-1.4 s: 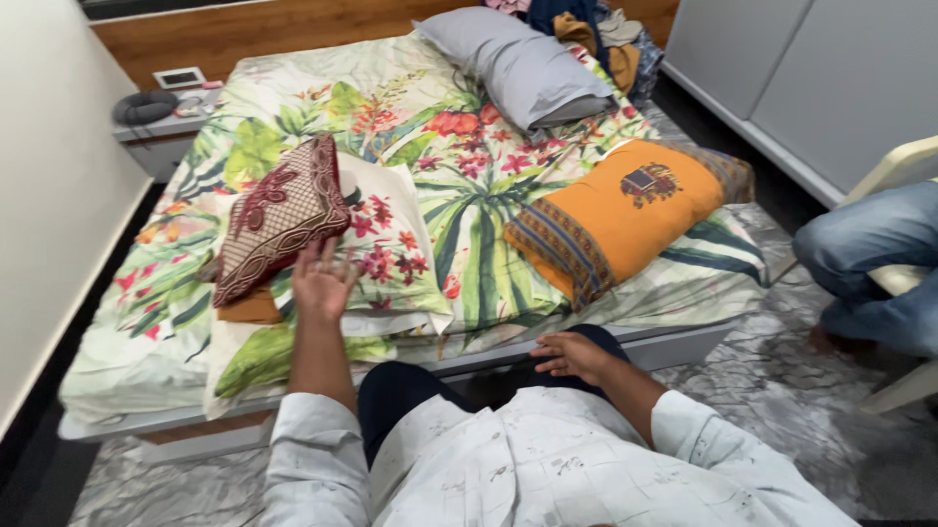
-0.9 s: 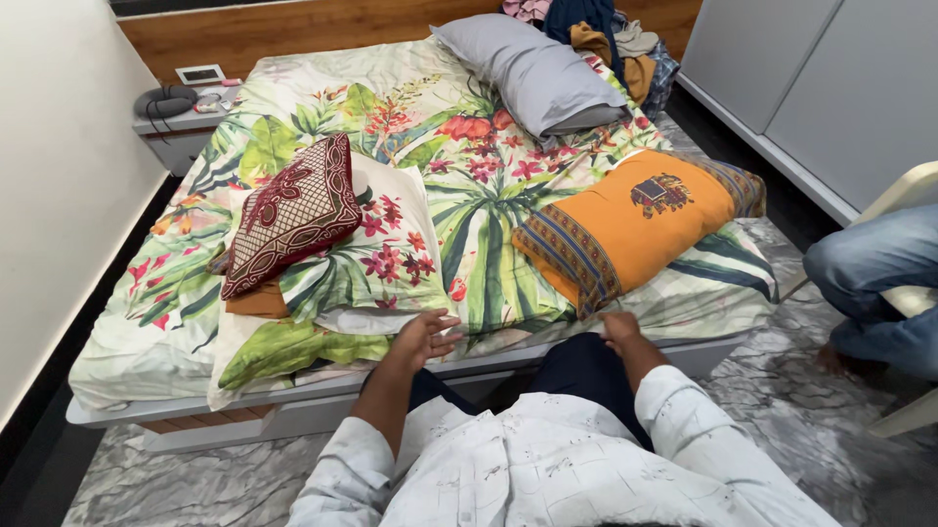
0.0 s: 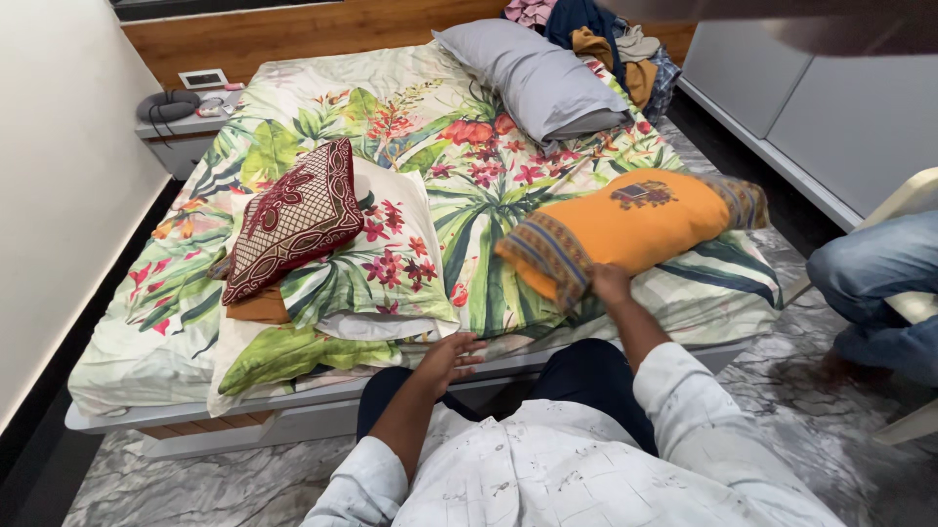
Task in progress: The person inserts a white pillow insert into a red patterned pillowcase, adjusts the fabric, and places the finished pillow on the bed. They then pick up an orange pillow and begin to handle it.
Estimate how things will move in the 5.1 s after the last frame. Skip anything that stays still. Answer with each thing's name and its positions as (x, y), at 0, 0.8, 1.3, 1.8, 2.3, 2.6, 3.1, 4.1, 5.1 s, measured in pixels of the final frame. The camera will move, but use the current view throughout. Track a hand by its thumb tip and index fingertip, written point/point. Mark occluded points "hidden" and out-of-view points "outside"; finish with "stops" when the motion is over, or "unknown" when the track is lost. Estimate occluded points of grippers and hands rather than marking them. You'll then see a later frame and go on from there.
orange pillow with elephant print: (630, 228) (536, 342) (520, 345) (498, 297) (475, 333) (478, 339) (475, 333) (450, 340) (465, 328)
left hand: (468, 334)/(477, 334) (409, 340)/(422, 344) (419, 351)/(395, 335) (380, 334)/(357, 298) (354, 363)/(345, 344) (292, 347)/(285, 339) (430, 363)/(406, 315) (285, 365)/(296, 368) (281, 314)/(288, 316)
right hand: (587, 255)/(580, 265) (493, 366)/(489, 364) (634, 299)/(666, 316) (639, 298)/(643, 273) (603, 317)/(597, 319) (657, 280)/(658, 274) (565, 345)/(574, 316) (542, 314)/(528, 307) (603, 276)/(596, 269)

